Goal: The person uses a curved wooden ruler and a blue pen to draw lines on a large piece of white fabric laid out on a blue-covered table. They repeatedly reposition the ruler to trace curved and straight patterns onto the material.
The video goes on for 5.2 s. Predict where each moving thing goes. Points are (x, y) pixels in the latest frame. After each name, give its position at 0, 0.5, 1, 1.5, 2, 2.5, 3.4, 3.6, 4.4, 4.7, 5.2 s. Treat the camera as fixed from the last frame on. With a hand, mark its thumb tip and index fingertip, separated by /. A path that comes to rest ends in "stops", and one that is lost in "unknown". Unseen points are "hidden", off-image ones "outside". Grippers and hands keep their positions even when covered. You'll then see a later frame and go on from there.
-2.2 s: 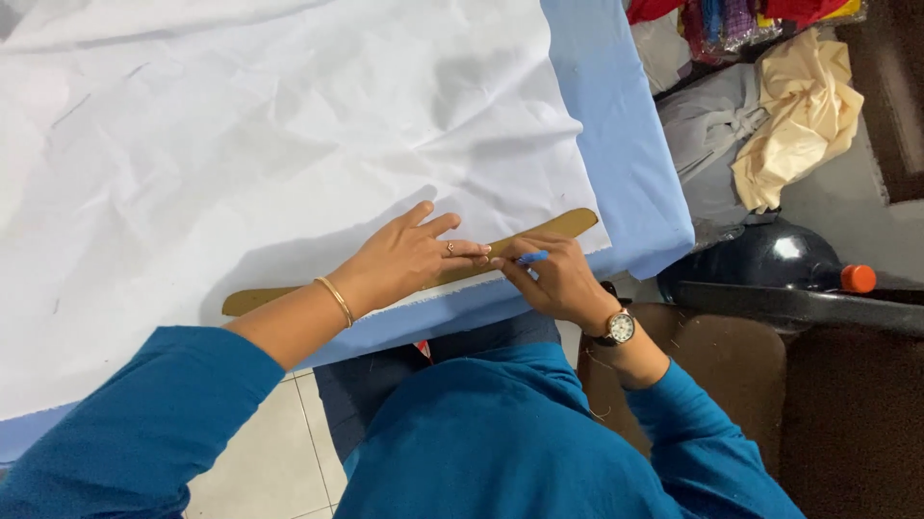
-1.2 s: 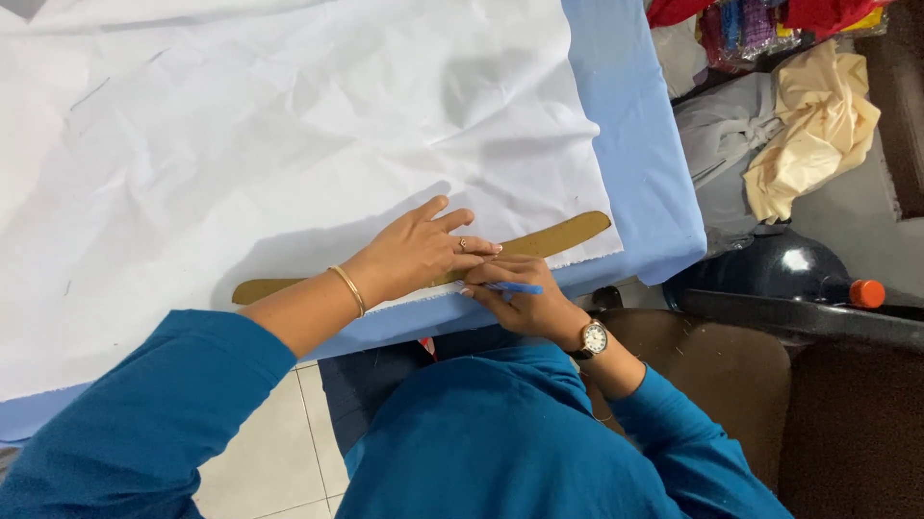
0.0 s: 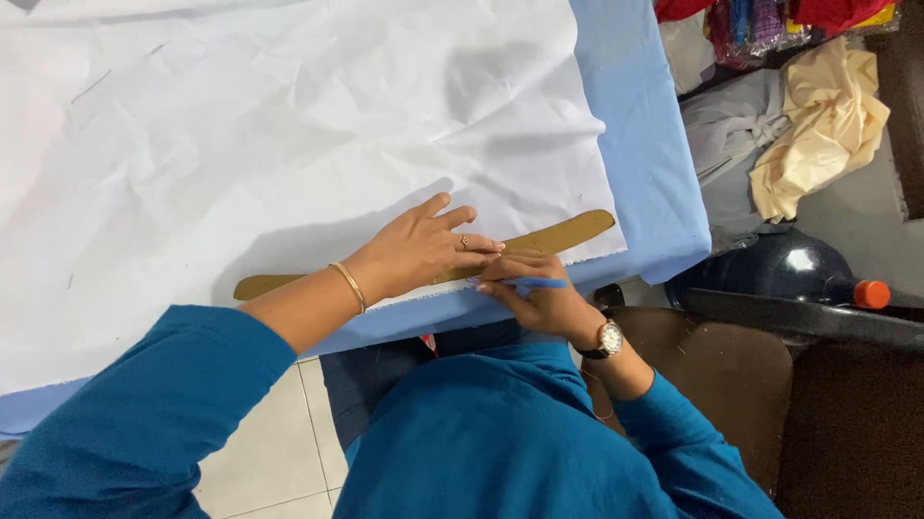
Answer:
blue pen: (527, 283) (556, 285) (550, 285) (549, 285) (550, 286) (552, 286) (531, 262) (512, 267) (463, 273) (434, 277) (388, 294)
left hand: (430, 262)/(482, 260) (427, 262)/(492, 259) (428, 268)/(475, 267) (408, 278)/(457, 275) (324, 284)/(399, 268) (314, 274)/(401, 278) (322, 266)/(405, 280) (323, 269)/(405, 279) (325, 274)/(407, 284) (328, 273)/(403, 283) (345, 276)/(375, 275)
right hand: (479, 281)/(479, 285) (535, 272)/(537, 264) (533, 267)/(533, 264) (534, 268)/(533, 264) (533, 270)/(532, 268) (536, 267)/(535, 269) (486, 268)/(490, 265) (471, 278)/(482, 277) (433, 283)/(444, 285) (400, 290)/(411, 291) (350, 305)/(356, 305)

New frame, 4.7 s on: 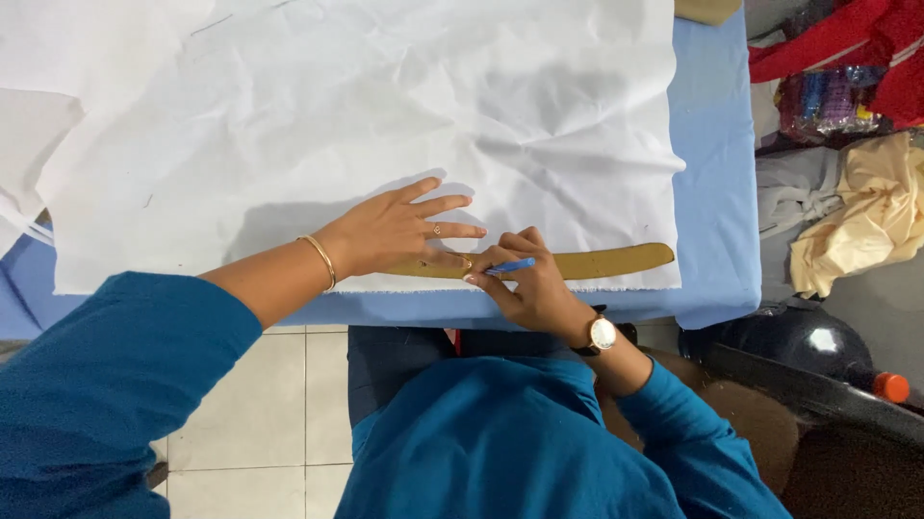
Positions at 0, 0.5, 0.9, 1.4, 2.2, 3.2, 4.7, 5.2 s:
blue pen: (502, 268) (459, 274) (464, 275) (417, 287) (439, 288) (379, 295) (496, 308) (588, 284)
left hand: (392, 245)/(461, 270) (406, 252)/(434, 257) (408, 252)/(442, 260) (406, 250)/(444, 259) (415, 256)/(457, 264) (407, 249)/(460, 272) (406, 246)/(462, 266) (386, 248)/(453, 260)
right hand: (467, 274)/(477, 278) (422, 277)/(426, 278) (430, 278)/(434, 278) (378, 280)/(378, 275) (423, 291)/(418, 282) (356, 279)/(348, 271) (495, 293)/(489, 296) (585, 276)/(588, 267)

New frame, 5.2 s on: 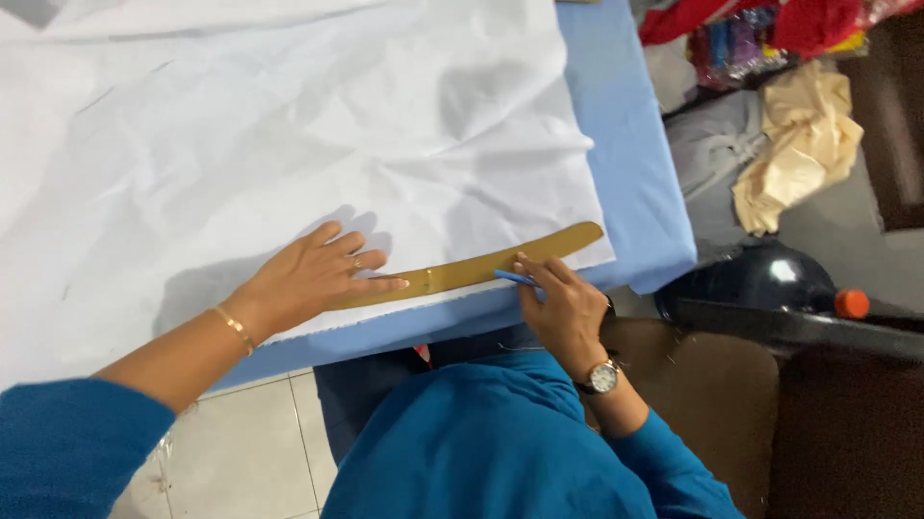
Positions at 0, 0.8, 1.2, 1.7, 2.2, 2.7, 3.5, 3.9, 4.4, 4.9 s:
curved wooden ruler: (429, 281) (421, 284) (418, 285) (420, 283) (421, 283) (424, 279) (397, 297) (395, 299) (406, 291) (420, 284)
blue pen: (521, 280) (519, 281) (519, 279) (519, 276) (521, 275) (529, 270) (226, 309) (228, 311) (231, 311) (239, 311)
left hand: (321, 287)/(390, 284) (370, 327)/(386, 291) (379, 324)/(380, 301) (387, 311)/(384, 298) (389, 287)/(383, 295) (399, 284)/(389, 295) (365, 290)/(347, 279) (355, 299)/(358, 325) (363, 279)/(366, 304) (363, 264)/(367, 279)
right hand: (518, 272)/(518, 263) (509, 273)/(518, 266) (511, 271)/(518, 270) (510, 271)/(518, 272) (511, 273)/(520, 270) (520, 273)/(518, 262) (199, 328)/(187, 334) (205, 323)/(204, 328) (210, 322)/(204, 328) (219, 320)/(216, 327)

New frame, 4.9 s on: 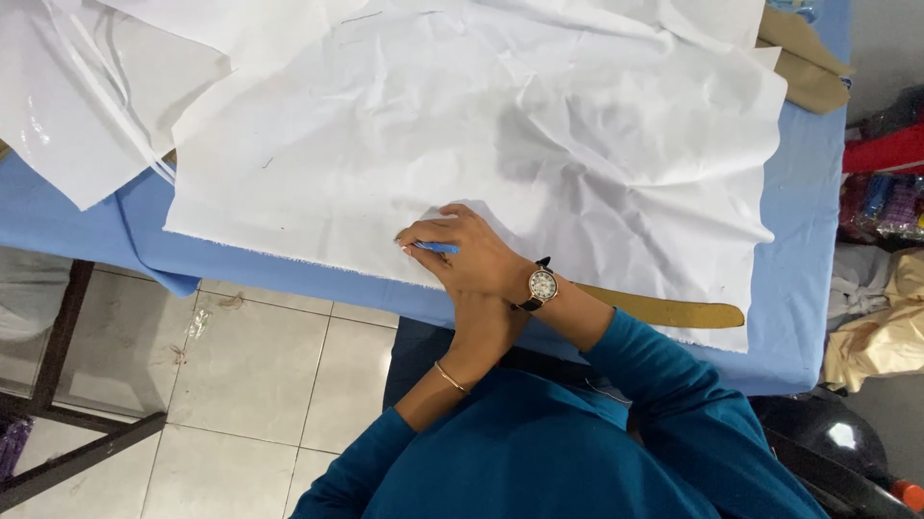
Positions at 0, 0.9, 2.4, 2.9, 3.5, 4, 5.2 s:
curved wooden ruler: (564, 293) (568, 296) (582, 291) (593, 284) (593, 255) (583, 254) (592, 263)
blue pen: (430, 247) (427, 238) (601, 259) (705, 336) (705, 321) (704, 317) (725, 340)
left hand: (522, 252)/(513, 266) (538, 281)/(523, 293) (558, 289)/(542, 283) (562, 318)/(558, 271) (534, 285)/(529, 246) (367, 196)/(297, 206) (520, 295)/(517, 251)
right hand: (412, 246)/(407, 251) (408, 243)/(413, 248) (581, 233)/(556, 228) (687, 332)/(692, 314) (690, 304)/(691, 284) (691, 304)/(690, 287) (716, 325)/(711, 310)

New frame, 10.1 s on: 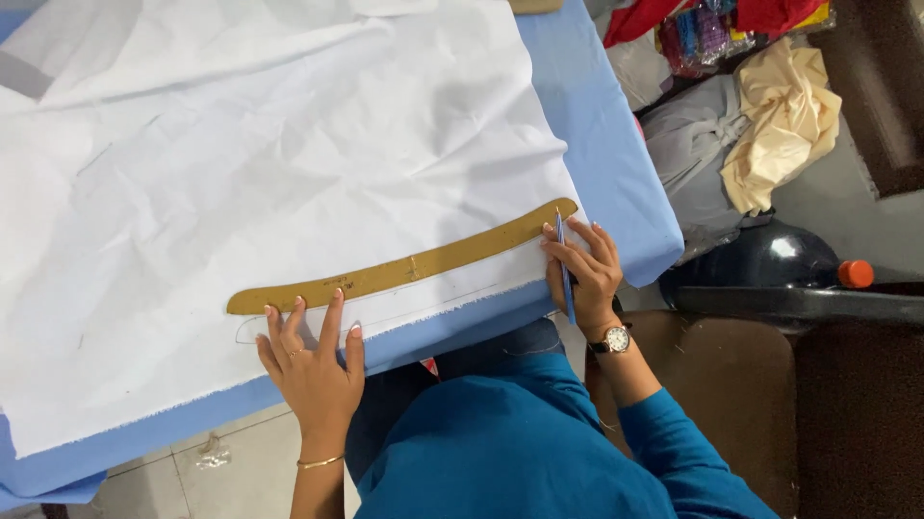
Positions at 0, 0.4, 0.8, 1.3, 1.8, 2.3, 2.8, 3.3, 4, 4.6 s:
blue pen: (564, 267) (564, 264) (565, 267) (564, 266) (563, 264) (564, 266) (562, 266) (562, 267) (561, 267) (456, 227)
left hand: (354, 327)/(336, 293) (354, 327)/(338, 294) (359, 319)/(337, 293) (381, 315)/(363, 280) (381, 317)/(363, 281) (382, 318)/(363, 284) (385, 317)/(354, 277) (387, 320)/(364, 281) (377, 321)/(368, 286) (367, 318)/(365, 288)
right hand: (553, 245)/(545, 244) (552, 247)/(546, 246) (555, 251)/(543, 248) (552, 250)/(541, 248) (553, 253)/(540, 249) (554, 253)/(544, 250) (552, 251)/(540, 250) (550, 250)/(539, 249) (549, 250)/(538, 254) (414, 226)/(400, 221)

